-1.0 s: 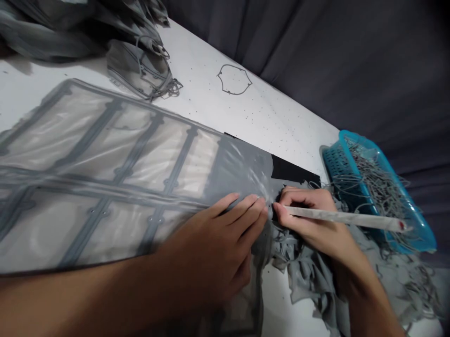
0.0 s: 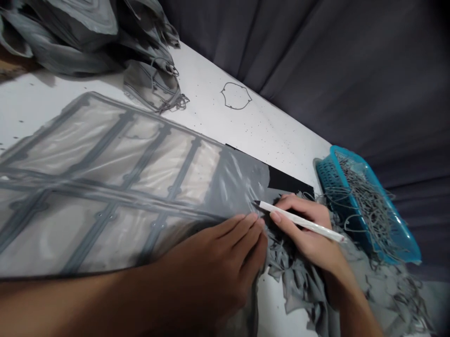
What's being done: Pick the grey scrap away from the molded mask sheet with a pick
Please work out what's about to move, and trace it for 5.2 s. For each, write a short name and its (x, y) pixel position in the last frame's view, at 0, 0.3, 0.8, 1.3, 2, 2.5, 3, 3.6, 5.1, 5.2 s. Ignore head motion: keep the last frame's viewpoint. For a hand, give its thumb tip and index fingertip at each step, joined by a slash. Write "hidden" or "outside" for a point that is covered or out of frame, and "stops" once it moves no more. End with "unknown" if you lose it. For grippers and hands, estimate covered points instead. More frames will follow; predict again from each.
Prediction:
white pick with dark tip: (300, 221) (291, 228) (288, 235) (287, 239) (280, 258) (282, 270) (283, 275) (283, 255) (284, 254) (285, 249)
left hand: (252, 278)/(267, 239) (252, 281)/(271, 243) (253, 280)/(264, 240) (252, 280)/(260, 238) (254, 285)/(258, 242) stops
right hand: (270, 211)/(274, 223) (262, 216)/(265, 233) (262, 220)/(265, 235) (263, 224)/(262, 236) (261, 225)/(258, 233) (263, 231)/(253, 235) (263, 233)/(255, 238) (263, 229)/(260, 237) (262, 227)/(260, 240) (262, 224)/(261, 238)

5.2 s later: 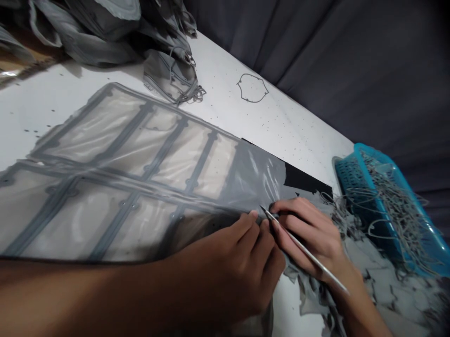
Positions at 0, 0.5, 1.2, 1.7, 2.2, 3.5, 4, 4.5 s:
white pick with dark tip: (304, 250) (316, 228) (315, 226) (315, 222) (311, 222) stops
left hand: (273, 283)/(274, 242) (272, 280)/(270, 244) (272, 283)/(270, 244) (273, 278)/(270, 244) (273, 281)/(268, 246) (271, 279)/(269, 246) (271, 277)/(269, 245) (268, 272)/(268, 246)
right hand: (280, 223)/(278, 237) (281, 210)/(292, 234) (277, 209)/(288, 234) (277, 207)/(288, 234) (274, 207)/(286, 234) (276, 207)/(286, 233) (275, 207)/(286, 233) (274, 209)/(278, 233)

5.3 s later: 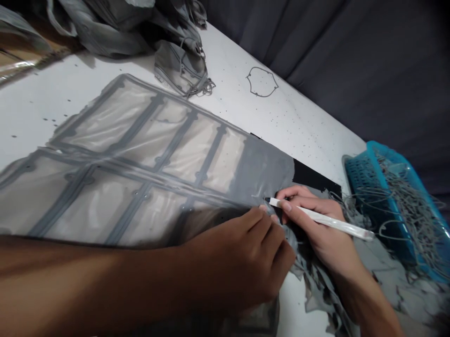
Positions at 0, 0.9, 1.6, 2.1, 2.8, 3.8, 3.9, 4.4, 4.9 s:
white pick with dark tip: (320, 218) (319, 219) (322, 200) (316, 194) (316, 193) (319, 198) stops
left hand: (277, 268)/(277, 243) (272, 210)/(267, 208) (245, 212)/(271, 208) (243, 212)/(270, 208) (241, 213)/(268, 207) (250, 226)/(270, 211) stops
right hand: (280, 200)/(283, 226) (288, 214)/(279, 211) (308, 196)/(296, 196) (314, 190)/(312, 185) (312, 188)/(311, 192) (307, 193)/(310, 202) stops

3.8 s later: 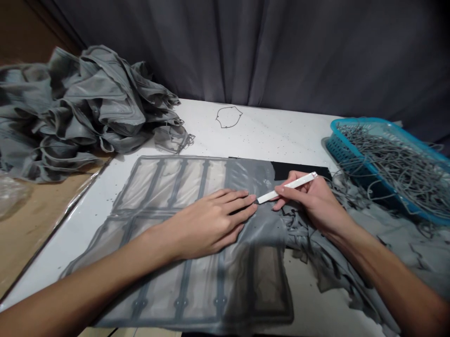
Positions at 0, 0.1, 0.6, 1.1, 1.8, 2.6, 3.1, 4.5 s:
right hand: (271, 188)/(285, 194) (272, 188)/(285, 194) (271, 188)/(285, 194) (271, 188)/(284, 193) (269, 190)/(284, 195) (270, 188)/(283, 194) (269, 193)/(285, 199) (266, 191)/(275, 205)

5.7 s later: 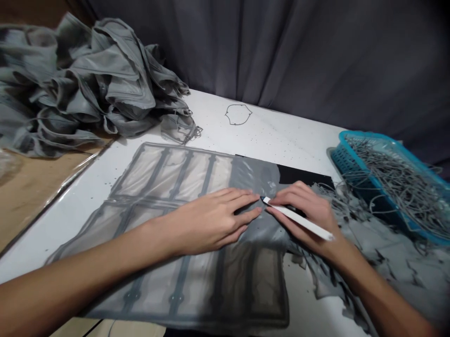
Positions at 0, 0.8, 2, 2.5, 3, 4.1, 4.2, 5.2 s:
white pick with dark tip: (297, 219) (299, 232) (297, 234) (292, 242) (295, 232) (297, 234) (293, 244) (294, 238)
right hand: (271, 208)/(268, 207) (272, 217)/(270, 225) (272, 218)/(264, 220) (268, 216)/(263, 223) (271, 206)/(264, 210) (271, 214)/(268, 222) (270, 216)/(263, 223) (273, 211)/(268, 220)

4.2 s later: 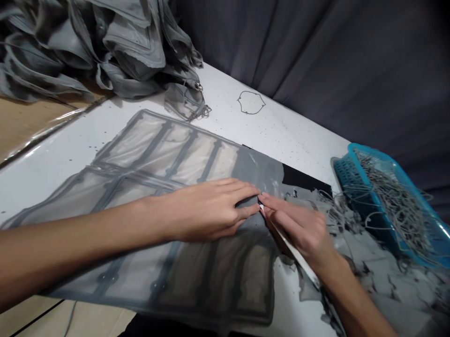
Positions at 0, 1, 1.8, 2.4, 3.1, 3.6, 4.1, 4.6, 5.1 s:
white pick with dark tip: (290, 246) (292, 241) (292, 244) (284, 240) (339, 218) (348, 197) (315, 177) (315, 178) (306, 188)
right hand: (269, 214)/(261, 220) (274, 210)/(268, 219) (269, 212)/(265, 222) (269, 205)/(265, 214) (298, 191)/(299, 197) (302, 182)/(303, 187) (284, 169)/(284, 173) (285, 170)/(287, 174) (287, 174)/(284, 180)

